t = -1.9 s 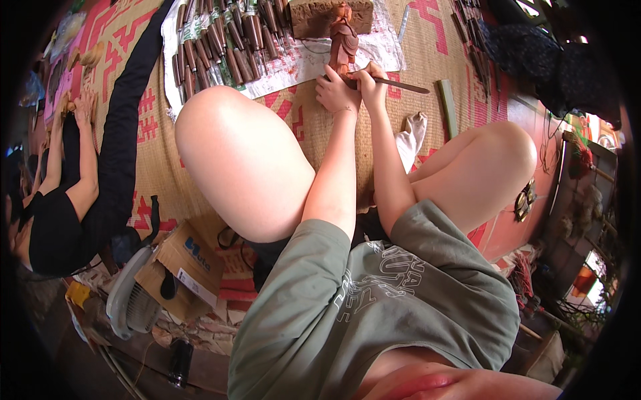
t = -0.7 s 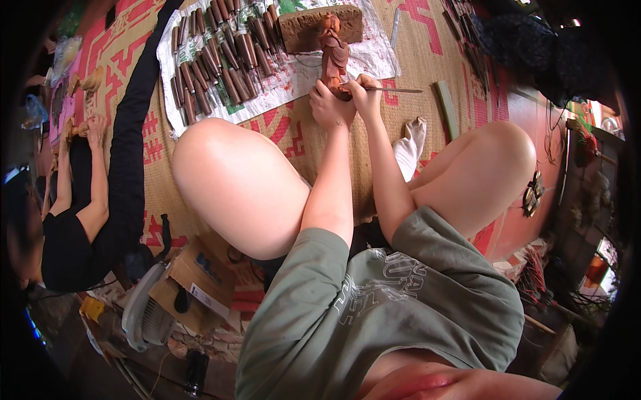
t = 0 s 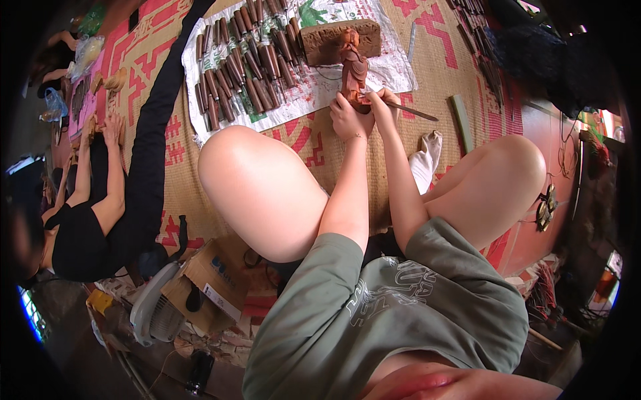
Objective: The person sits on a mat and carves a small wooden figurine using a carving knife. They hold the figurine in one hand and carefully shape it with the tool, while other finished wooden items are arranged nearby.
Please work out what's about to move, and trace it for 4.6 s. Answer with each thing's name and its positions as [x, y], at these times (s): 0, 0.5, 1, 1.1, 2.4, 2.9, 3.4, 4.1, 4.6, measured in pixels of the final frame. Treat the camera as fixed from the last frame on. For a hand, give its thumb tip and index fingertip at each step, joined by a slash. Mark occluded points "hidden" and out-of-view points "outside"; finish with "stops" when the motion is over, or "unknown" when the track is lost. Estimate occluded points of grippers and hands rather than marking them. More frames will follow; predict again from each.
reddish wooden figurine: [355, 68] [354, 68] [354, 69] [349, 72] [346, 69] [349, 71] [349, 67] [336, 67] [337, 68]
flat dark metal carving knife: [402, 107] [398, 110] [399, 109] [392, 114] [389, 103] [396, 111] [401, 108] [391, 109] [381, 107]
right hand: [368, 93]/[372, 101] [367, 94]/[371, 102] [364, 100]/[367, 106] [362, 99]/[366, 106] [362, 94]/[365, 100] [364, 96]/[369, 102] [366, 93]/[372, 99] [365, 100]/[366, 97] [353, 97]/[356, 98]

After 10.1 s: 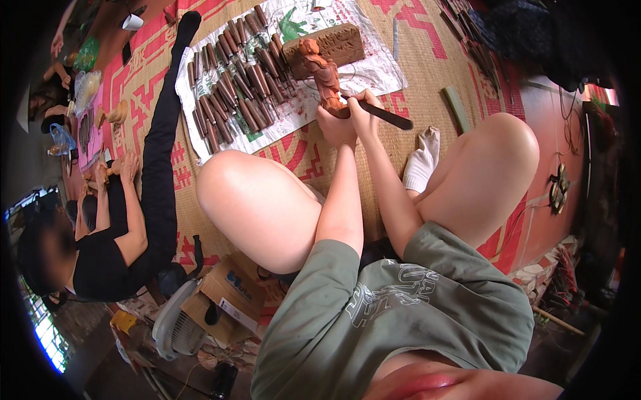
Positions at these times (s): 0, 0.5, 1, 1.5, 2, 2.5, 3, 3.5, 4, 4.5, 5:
flat dark metal carving knife: [377, 111] [380, 118] [375, 111] [388, 103] [385, 105] [385, 106] [389, 102] [380, 102] [382, 103] [388, 92] [387, 96]
left hand: [347, 102]/[322, 105] [325, 100]/[325, 108] [336, 110]/[313, 110] [361, 108]/[324, 105] [355, 104]/[316, 106] [352, 106]/[323, 103] [362, 97]/[335, 102] [358, 95]/[335, 102] [362, 95]/[332, 102] stops
right hand: [351, 99]/[352, 101] [352, 103]/[356, 105] [344, 102]/[350, 100] [358, 94]/[363, 94] [357, 96]/[361, 94] [357, 94]/[361, 95] stops

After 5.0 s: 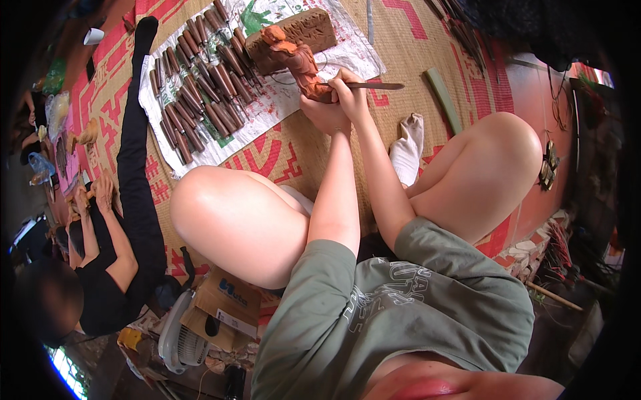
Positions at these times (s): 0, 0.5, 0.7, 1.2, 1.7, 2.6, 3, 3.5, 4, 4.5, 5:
reddish wooden figurine: [301, 63] [298, 63] [300, 62] [295, 65] [301, 61] [301, 63] [299, 60] [304, 84] stops
flat dark metal carving knife: [364, 85] [364, 88] [363, 88] [355, 93] [361, 91] [361, 92] [371, 61] [295, 102] [281, 83] [328, 63] [339, 56]
left hand: [339, 84]/[304, 93] [336, 86]/[305, 94] [336, 85]/[306, 93] [330, 86]/[303, 95] [333, 84]/[305, 93] [334, 86]/[305, 93] [326, 82]/[288, 83] [263, 62]/[257, 45] [239, 54]/[216, 42] [271, 42]/[248, 37] [265, 44]/[247, 33]
right hand: [332, 80]/[336, 89] [331, 83]/[337, 91] [332, 83]/[338, 90] [328, 86]/[335, 92] [331, 83]/[338, 90] [333, 85]/[340, 92] [361, 49]/[352, 80] [279, 109]/[308, 138] [313, 106]/[323, 122] [334, 83]/[326, 46] [366, 67]/[346, 42]

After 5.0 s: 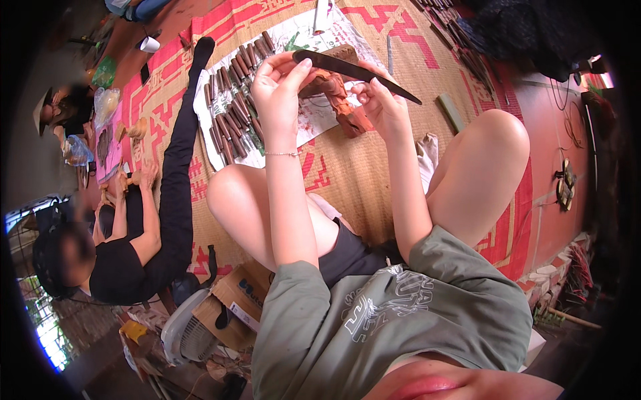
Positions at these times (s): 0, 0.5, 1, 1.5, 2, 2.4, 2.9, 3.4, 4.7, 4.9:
flat dark metal carving knife: [356, 73] [363, 80] [369, 77] [381, 103] [379, 112] [379, 114] [376, 116] [382, 113] stops
left hand: [306, 62]/[295, 54] [301, 67]/[299, 45] [302, 56]/[303, 48] [349, 111]/[325, 112] [364, 111]/[336, 110] [360, 108]/[341, 109] stops
right hand: [375, 81]/[362, 64] [367, 91]/[367, 77] [376, 75]/[362, 69] [361, 97]/[364, 99] [360, 104]/[366, 111] [360, 105]/[361, 110] stops

